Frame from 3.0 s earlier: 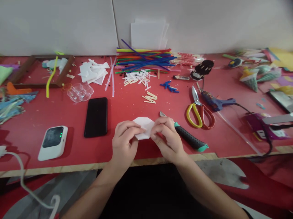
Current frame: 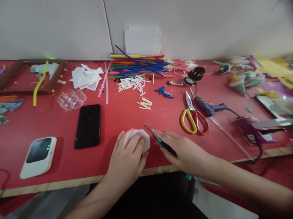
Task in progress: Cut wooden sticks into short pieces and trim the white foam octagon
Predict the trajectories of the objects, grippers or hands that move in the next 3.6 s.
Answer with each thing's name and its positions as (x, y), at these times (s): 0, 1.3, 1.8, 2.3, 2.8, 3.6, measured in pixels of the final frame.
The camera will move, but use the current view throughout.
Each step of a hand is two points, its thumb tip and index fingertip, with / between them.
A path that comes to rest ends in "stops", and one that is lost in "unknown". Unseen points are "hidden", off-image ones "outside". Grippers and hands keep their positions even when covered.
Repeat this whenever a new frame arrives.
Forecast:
black and green utility knife: (168, 149) (165, 154) (165, 153) (166, 152) (167, 153) (175, 162)
right hand: (163, 147)/(151, 131) (162, 150)/(148, 135) (163, 150)/(149, 134) (162, 148)/(148, 136) (163, 149)/(149, 140) (173, 159)/(152, 143)

